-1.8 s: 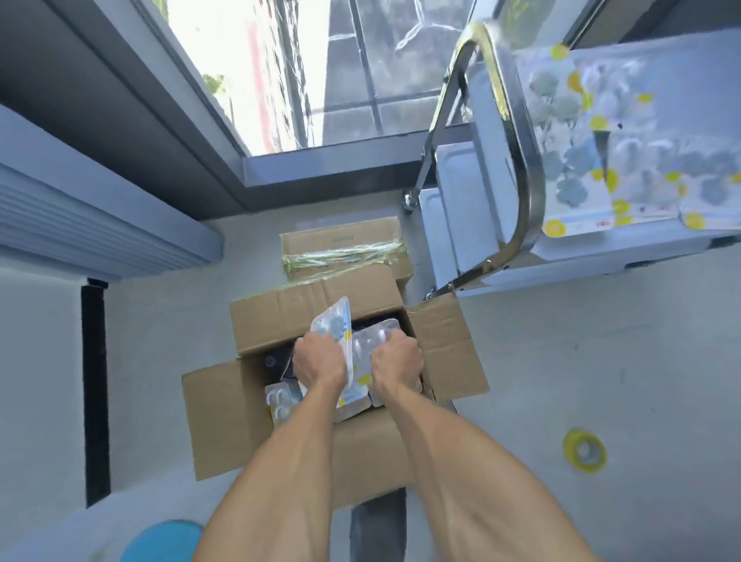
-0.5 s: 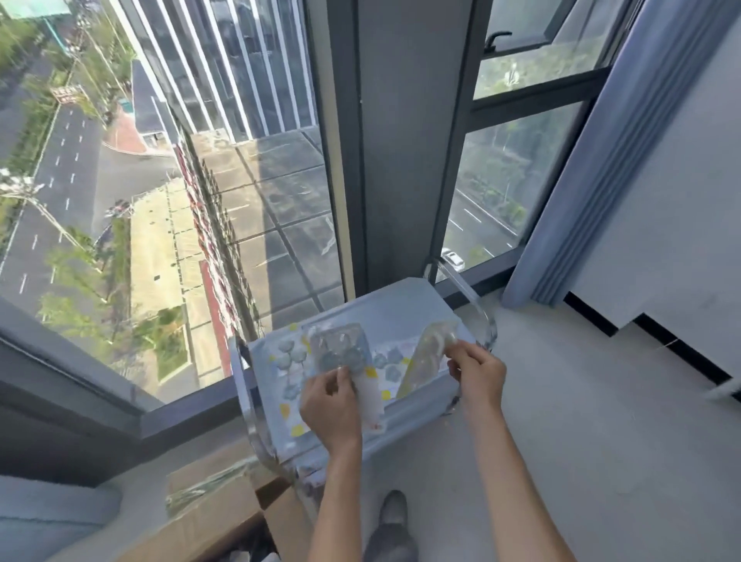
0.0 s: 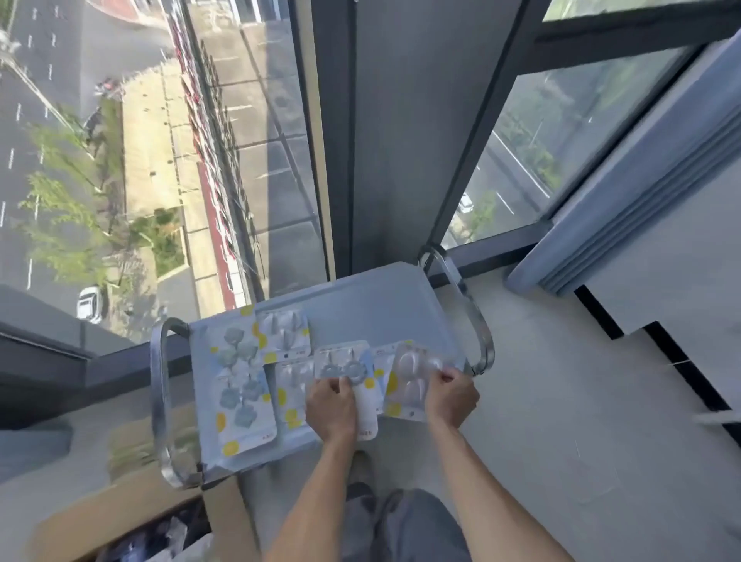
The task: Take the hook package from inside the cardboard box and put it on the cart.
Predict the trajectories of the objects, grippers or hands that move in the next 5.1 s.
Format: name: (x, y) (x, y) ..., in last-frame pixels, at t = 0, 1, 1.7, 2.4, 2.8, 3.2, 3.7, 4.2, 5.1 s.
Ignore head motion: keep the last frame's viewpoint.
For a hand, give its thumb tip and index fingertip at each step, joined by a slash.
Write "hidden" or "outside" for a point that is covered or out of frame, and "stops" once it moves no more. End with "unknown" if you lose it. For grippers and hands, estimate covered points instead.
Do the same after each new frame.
pack of white oval hooks: (413, 380) (397, 367) stops
left hand: (343, 379)/(347, 392) (349, 364)/(345, 370) (128, 496)/(105, 489) outside outside outside outside outside outside
right hand: (440, 373)/(434, 383) (398, 346)/(404, 342) (260, 440)/(264, 423) outside outside outside outside outside outside

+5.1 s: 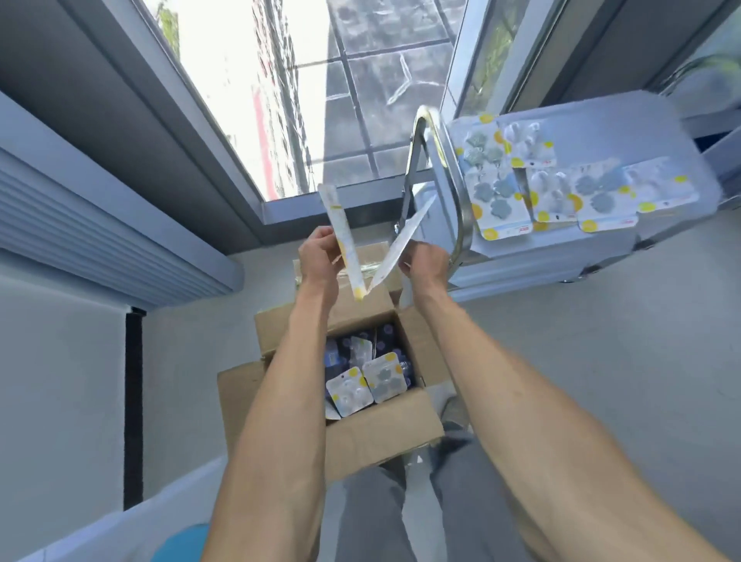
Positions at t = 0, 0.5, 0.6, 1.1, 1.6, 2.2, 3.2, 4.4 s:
pack of round grey-blue hooks: (343, 241) (471, 247) (499, 248) (642, 254) (696, 169) (638, 112) (587, 124) (585, 135)
pack of grey-green hooks: (402, 243) (620, 223) (678, 217) outside outside (708, 103) (635, 117) (632, 127)

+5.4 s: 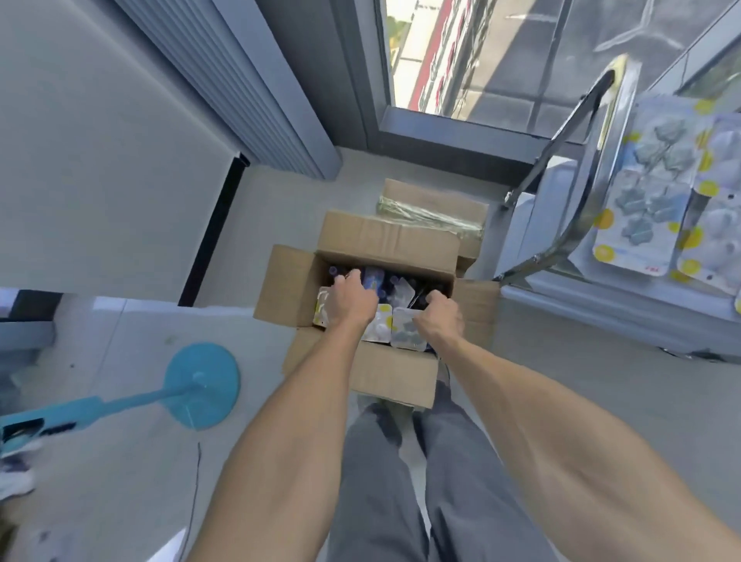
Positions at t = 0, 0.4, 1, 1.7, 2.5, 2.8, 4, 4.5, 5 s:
pack of white hooks: (377, 323) (377, 323) (373, 319) (371, 320) (360, 274) (357, 140) outside outside outside
pack of grey flower-shaped hooks: (409, 328) (409, 328) (411, 326) (422, 327) (398, 274) (430, 148) hidden outside outside
left hand: (363, 289)/(358, 282) (365, 307)/(363, 304) (380, 332)/(373, 329) (381, 334)/(377, 330) (357, 281)/(353, 290) (354, 160)/(357, 182) outside outside outside
right hand: (426, 312)/(429, 303) (416, 316)/(420, 313) (399, 340)/(406, 338) (420, 338)/(425, 339) (403, 285)/(403, 287) (423, 170)/(421, 176) unknown

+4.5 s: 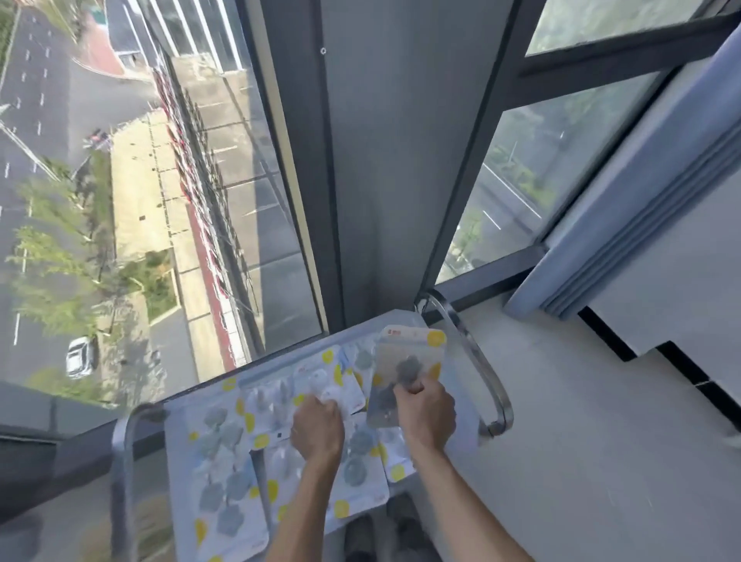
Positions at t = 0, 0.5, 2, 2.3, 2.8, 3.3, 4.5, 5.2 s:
pack of grey flower-shaped hooks: (405, 373) (376, 362) hidden hidden hidden hidden hidden hidden
left hand: (322, 406)/(323, 416) (335, 385)/(330, 387) outside outside outside outside outside outside
right hand: (403, 384)/(406, 396) (378, 363)/(384, 363) outside outside outside outside outside outside

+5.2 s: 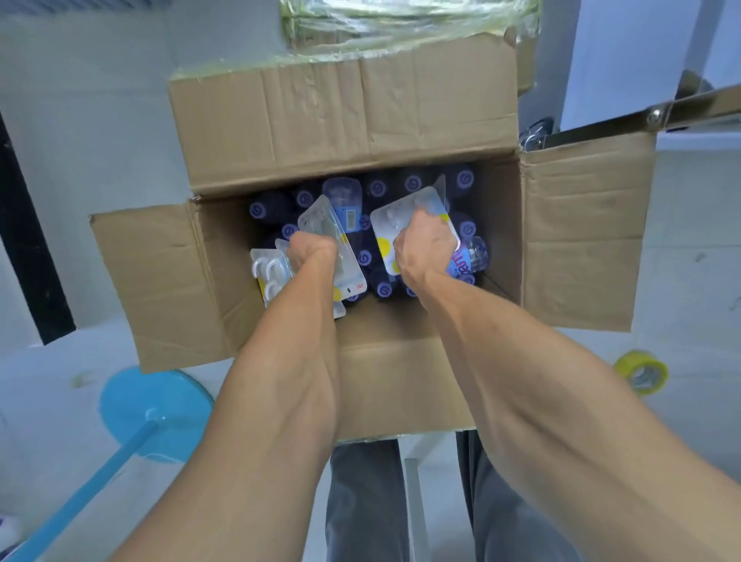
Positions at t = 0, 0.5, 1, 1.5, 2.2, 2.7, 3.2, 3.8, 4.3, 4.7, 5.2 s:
pack of grey-green hooks: (333, 247) (361, 262) hidden hidden hidden hidden hidden hidden hidden hidden hidden
pack of white oval hooks: (411, 228) (453, 226) hidden hidden hidden hidden hidden hidden hidden hidden hidden
left hand: (321, 240)/(307, 240) (338, 255)/(356, 258) unknown
right hand: (417, 234)/(417, 226) (487, 240)/(476, 255) unknown

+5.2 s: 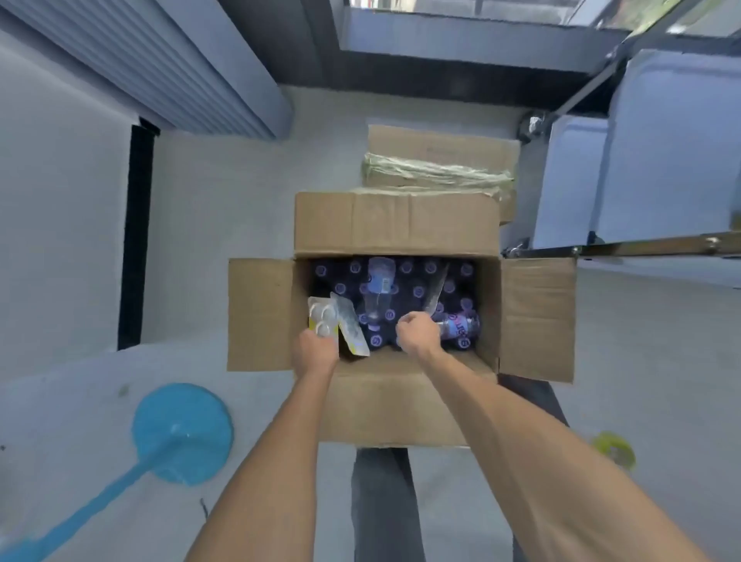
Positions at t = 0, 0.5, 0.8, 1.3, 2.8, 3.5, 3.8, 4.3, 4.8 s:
pack of white hooks: (322, 317) (324, 323) (325, 324) (443, 317) outside outside outside outside outside
pack of grey-blue hooks: (350, 324) (346, 324) (345, 329) (550, 313) outside outside outside outside outside
left hand: (323, 341)/(319, 350) (319, 329)/(321, 334) (324, 329)/(323, 338) (450, 339)/(445, 372) outside outside outside outside outside
right hand: (405, 329)/(395, 330) (351, 316)/(349, 319) (359, 328)/(360, 326) (568, 299)/(555, 303) outside outside outside outside outside

